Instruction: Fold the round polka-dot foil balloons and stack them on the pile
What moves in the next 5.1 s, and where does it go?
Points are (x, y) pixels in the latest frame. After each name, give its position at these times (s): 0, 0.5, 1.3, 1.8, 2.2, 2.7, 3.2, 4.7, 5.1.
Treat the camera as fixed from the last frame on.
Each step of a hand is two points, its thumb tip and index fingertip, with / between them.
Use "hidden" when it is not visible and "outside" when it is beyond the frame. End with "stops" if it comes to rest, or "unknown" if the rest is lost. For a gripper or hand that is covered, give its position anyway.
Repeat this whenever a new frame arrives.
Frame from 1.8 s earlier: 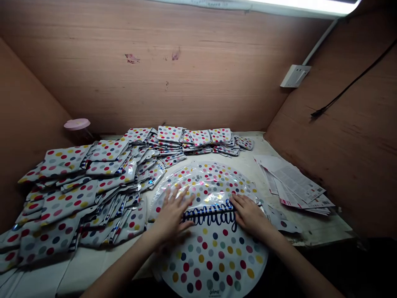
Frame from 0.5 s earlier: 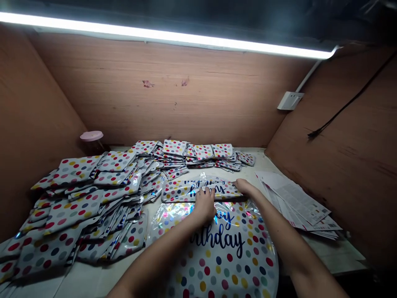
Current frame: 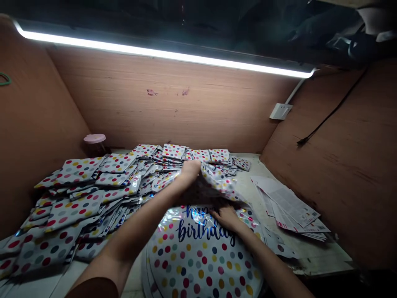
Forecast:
polka-dot foil birthday balloon: (210, 182) (213, 249) (203, 223) (201, 226) (202, 247) (200, 230) (194, 231) (154, 186) (154, 186)
polka-dot foil birthday balloon: (205, 240) (205, 240) (205, 240) (205, 240) (205, 240) (205, 240) (205, 240) (202, 228) (205, 223)
left hand: (200, 166)/(196, 164) (197, 234)/(208, 234) (187, 230)/(184, 222) (188, 231)/(193, 224) (191, 268)/(202, 251) (186, 231)/(186, 234) (186, 228)/(182, 223) (168, 209)/(170, 197) (193, 279)/(204, 259)

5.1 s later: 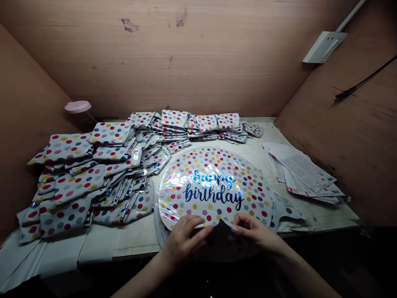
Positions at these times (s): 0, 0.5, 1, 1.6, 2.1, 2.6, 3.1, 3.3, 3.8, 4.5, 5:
polka-dot foil birthday balloon: (214, 195) (213, 194) (204, 173) (210, 186) (208, 176) (212, 171) (213, 170) (214, 173) (213, 156) (223, 142) (226, 208)
left hand: (203, 240)/(213, 226) (207, 246)/(213, 246) (198, 241)/(199, 222) (163, 190)/(168, 192) (204, 206)/(205, 185) (181, 190)/(187, 174) (177, 187)/(183, 176) (169, 183)/(175, 180) (181, 147)/(179, 145) (213, 132)/(210, 134) (208, 195)/(218, 192)
right hand: (234, 229)/(237, 231) (230, 221)/(236, 223) (218, 162)/(220, 164) (258, 196)/(251, 195) (247, 177)/(248, 178) (248, 187)/(238, 181) (252, 184)/(243, 181) (261, 192)/(255, 190) (244, 155)/(244, 155) (219, 169)/(221, 160) (230, 184)/(236, 168)

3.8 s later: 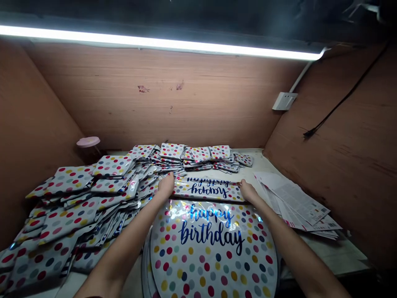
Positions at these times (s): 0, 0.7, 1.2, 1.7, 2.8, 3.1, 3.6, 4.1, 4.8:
polka-dot foil birthday balloon: (208, 187) (215, 174) (219, 247) (201, 229) (195, 245) (193, 254) (198, 283) (190, 248) (159, 207)
left hand: (177, 178)/(175, 176) (205, 165)/(204, 166) (199, 231)/(209, 227) (188, 246)/(193, 236) (191, 240)/(177, 218) outside/(199, 251) (182, 293)/(197, 280) (179, 254)/(175, 239) (137, 216)/(141, 219)
right hand: (238, 186)/(238, 186) (214, 201)/(216, 191) (224, 218)/(227, 201) (218, 240)/(215, 241) (210, 229)/(210, 233) (212, 237)/(212, 240) outside (198, 234)/(197, 218) (214, 259)/(209, 235)

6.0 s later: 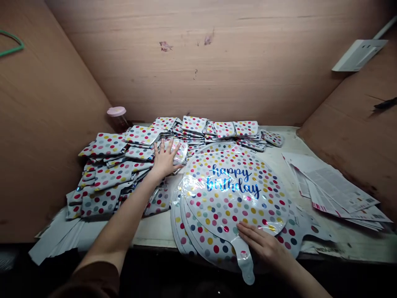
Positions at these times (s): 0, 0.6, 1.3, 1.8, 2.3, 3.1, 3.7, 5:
polka-dot foil birthday balloon: (172, 151) (168, 125) stops
polka-dot foil birthday balloon: (232, 186) (232, 186) (231, 195) (226, 190) (231, 188) (225, 185) (229, 183) (226, 165)
left hand: (184, 168)/(179, 147) (168, 133)/(173, 126) (219, 245)/(231, 236) (217, 270)/(219, 275) (198, 203)/(195, 183) (213, 209)/(217, 193) (194, 199)/(199, 185) (236, 175)/(237, 166)
right hand: (251, 243)/(236, 234) (245, 249)/(235, 234) (238, 238)/(242, 241) (231, 176)/(238, 180) (230, 174)/(234, 174) (260, 185)/(263, 194) (274, 209)/(262, 203) (265, 167)/(266, 165)

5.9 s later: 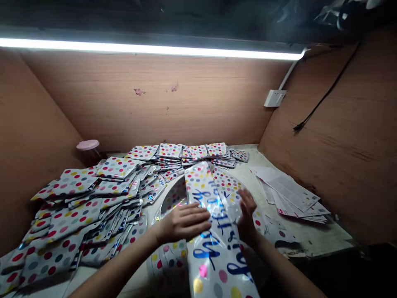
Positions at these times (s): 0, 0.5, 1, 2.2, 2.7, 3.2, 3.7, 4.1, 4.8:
polka-dot foil birthday balloon: (214, 232) (204, 221) (196, 218) (197, 222) (163, 171) (146, 151) stops
polka-dot foil birthday balloon: (180, 244) (180, 244) (180, 244) (180, 244) (180, 244) (180, 244) (207, 209) (207, 211) (193, 200)
left hand: (201, 227)/(212, 227) (188, 231)/(190, 222) (196, 223)/(197, 213) (188, 217)/(183, 213) (152, 177)/(154, 179) (175, 180)/(175, 168) (200, 262)/(205, 252) (202, 266)/(210, 262) (183, 287)/(180, 259)
right hand: (222, 214)/(221, 198) (215, 223)/(212, 228) (197, 239)/(195, 213) (195, 224)/(191, 208) (216, 235)/(212, 215) unknown

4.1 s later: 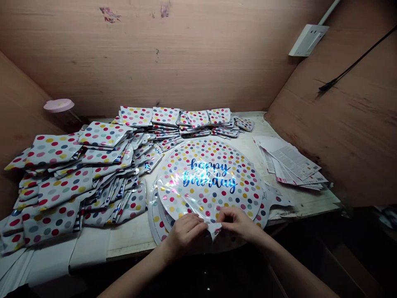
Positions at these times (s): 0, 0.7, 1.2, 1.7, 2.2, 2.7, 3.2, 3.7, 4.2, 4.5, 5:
polka-dot foil birthday balloon: (210, 182) (196, 170) (201, 182) (203, 175) (204, 174) (209, 174) (208, 172) (206, 164) (208, 159) (206, 157) (152, 32)
left hand: (202, 229)/(210, 225) (185, 248)/(181, 227) (164, 202)/(174, 197) (166, 177)/(166, 179) (189, 193)/(178, 171) (167, 176)/(165, 176) (200, 199)/(202, 179) (162, 173)/(167, 173) (189, 156)/(188, 147) (217, 161)/(216, 154) (117, 20)/(118, 26)
right hand: (217, 223)/(220, 226) (206, 154)/(209, 157) (240, 202)/(231, 199) (236, 171)/(237, 176) (238, 177)/(239, 179) (246, 169)/(247, 173) (236, 187)/(225, 177) (251, 175)/(247, 174) (234, 151)/(236, 151) (237, 153)/(237, 151) (207, 166)/(213, 148)

